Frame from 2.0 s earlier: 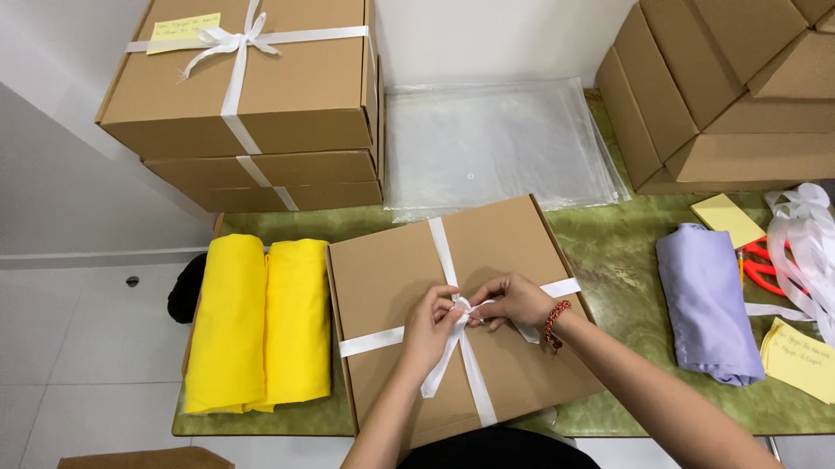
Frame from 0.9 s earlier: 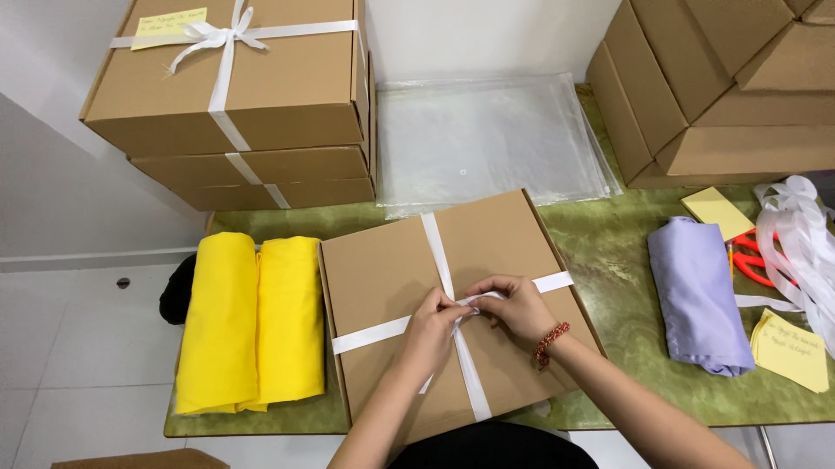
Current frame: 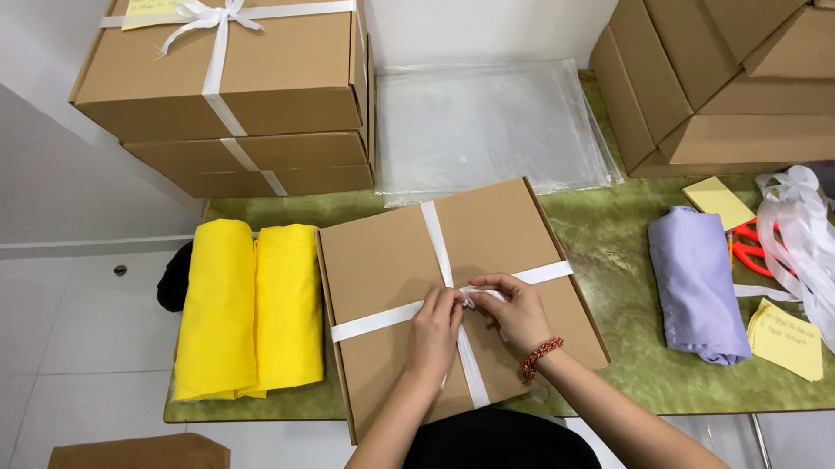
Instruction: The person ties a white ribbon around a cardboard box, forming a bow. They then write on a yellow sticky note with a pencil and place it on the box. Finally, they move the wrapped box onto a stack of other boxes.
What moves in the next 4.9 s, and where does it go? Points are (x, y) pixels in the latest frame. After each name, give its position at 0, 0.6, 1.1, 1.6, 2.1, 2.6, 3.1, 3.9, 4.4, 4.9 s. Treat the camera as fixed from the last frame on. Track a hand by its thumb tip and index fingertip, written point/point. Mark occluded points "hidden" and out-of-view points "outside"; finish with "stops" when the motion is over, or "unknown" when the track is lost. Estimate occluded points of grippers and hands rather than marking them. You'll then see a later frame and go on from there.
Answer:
left hand: (458, 305)/(462, 302) (454, 304)/(459, 295) (455, 304)/(461, 297) (455, 304)/(462, 297) (455, 304)/(462, 297) (454, 303)/(460, 299) (447, 303)/(450, 302) (423, 305)/(429, 310) (414, 308)/(417, 311) (440, 316)/(432, 286)
right hand: (471, 299)/(472, 283) (479, 295)/(475, 297) (467, 304)/(466, 295) (468, 310)/(466, 299) (469, 302)/(467, 298) (468, 302)/(468, 302) (472, 298)/(474, 297) (480, 288)/(485, 289) (494, 286)/(494, 286) (487, 309)/(489, 303)

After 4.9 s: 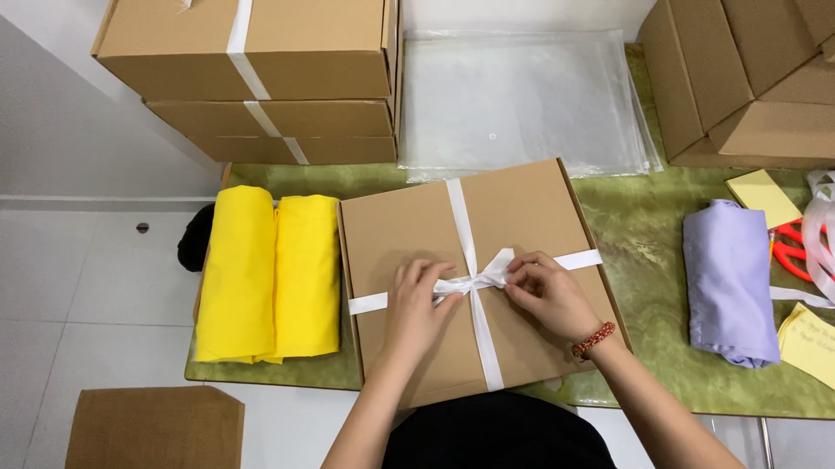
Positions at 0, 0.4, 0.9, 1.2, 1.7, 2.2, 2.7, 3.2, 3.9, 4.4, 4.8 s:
white ribbon tied into a bow: (471, 283) (476, 275) (479, 270) (481, 276) (474, 280) (473, 280) (472, 284) (488, 272) (471, 280) stops
yellow sticky note pad: (763, 199) (763, 199) (763, 199) (763, 199) (763, 199) (763, 199) (763, 199) (763, 199) (751, 196) (824, 221) (772, 279)
left hand: (459, 296)/(453, 266) (470, 277)/(469, 265) (478, 266)/(474, 264) (479, 266)/(474, 265) (438, 292)/(438, 284) (435, 285)/(441, 278) (440, 290)/(453, 276) (489, 275)/(493, 260) (675, 286)/(667, 267) (768, 262)/(760, 242) (776, 263)/(773, 251)
right hand: (507, 292)/(509, 286) (497, 258)/(493, 258) (501, 277)/(503, 247) (488, 302)/(497, 279) (493, 292)/(501, 277) (439, 303)/(438, 301) (466, 344)/(455, 327) (629, 310)/(631, 315) (752, 215)/(783, 199) outside (796, 244)/(785, 241)

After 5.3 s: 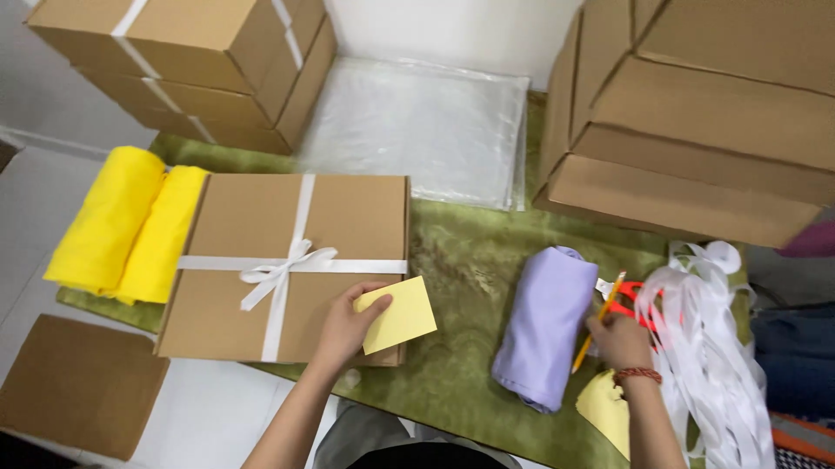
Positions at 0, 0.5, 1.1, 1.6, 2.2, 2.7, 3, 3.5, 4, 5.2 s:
yellow sticky note pad: (395, 314) (342, 300) (322, 301) (325, 298) (337, 299) stops
yellow pencil: (598, 323) (542, 286) (378, 271) (368, 284) (388, 282) (387, 280) (378, 289) (389, 286) (388, 285) (405, 287)
left hand: (395, 305)/(389, 290) (308, 278)/(315, 264) (292, 314)/(301, 300) (289, 312)/(299, 305) (294, 315)/(304, 309) stops
right hand: (584, 320)/(596, 325) (503, 271)/(512, 268) (329, 260)/(339, 264) (318, 271)/(328, 293) (338, 279)/(345, 291) (337, 269)/(345, 282) (326, 276)/(335, 283) (342, 280)/(349, 294) (345, 279)/(349, 294) (365, 276)/(365, 290)

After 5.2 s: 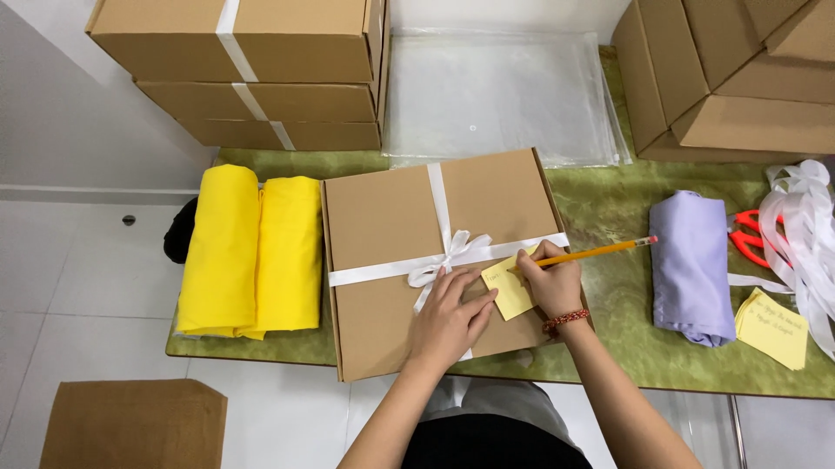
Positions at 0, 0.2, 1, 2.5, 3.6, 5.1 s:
yellow pencil: (583, 254) (579, 257) (586, 258) (589, 260) (587, 264) (598, 266)

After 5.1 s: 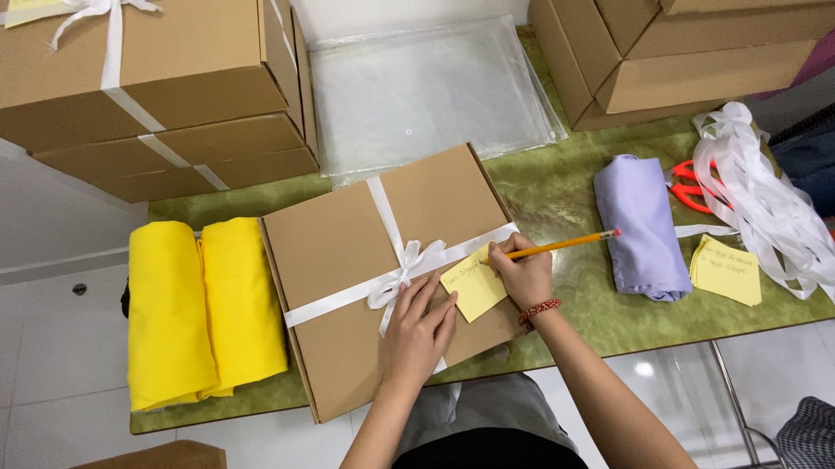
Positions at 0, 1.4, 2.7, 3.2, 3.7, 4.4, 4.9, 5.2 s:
yellow pencil: (552, 246) (558, 244) (566, 242) (568, 242) (568, 241) (541, 263) (526, 266) (523, 262)
right hand: (491, 244)/(497, 260) (502, 245)/(507, 255) (506, 237)/(514, 251) (509, 238)/(514, 253) (510, 238)/(516, 252) (463, 262)/(474, 262) (464, 272)/(476, 281) (461, 271)/(474, 282)

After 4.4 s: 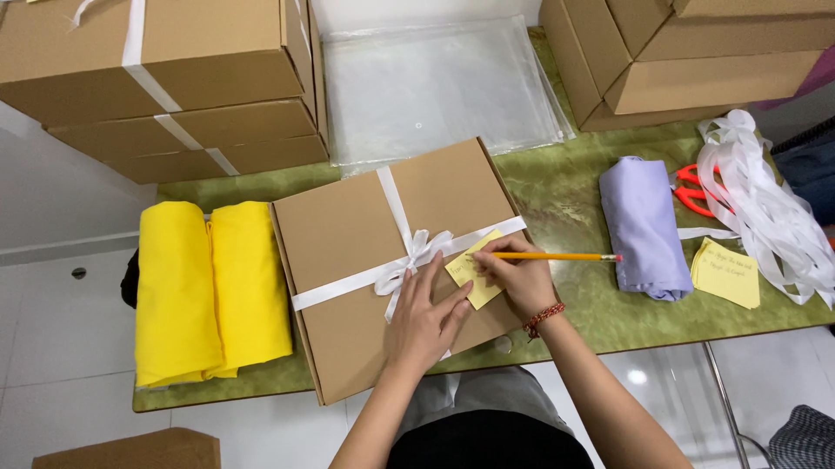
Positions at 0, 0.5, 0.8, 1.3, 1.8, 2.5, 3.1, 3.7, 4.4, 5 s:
yellow pencil: (548, 257) (532, 261) (530, 257) (534, 256) (545, 243) (540, 249) (543, 251) (554, 247) stops
right hand: (471, 253)/(482, 253) (471, 265)/(482, 274) (467, 263)/(480, 274) (473, 263)/(485, 275) (484, 254)/(490, 264) (478, 264)/(491, 273) (480, 263)/(492, 274) (489, 260)/(500, 272) stops

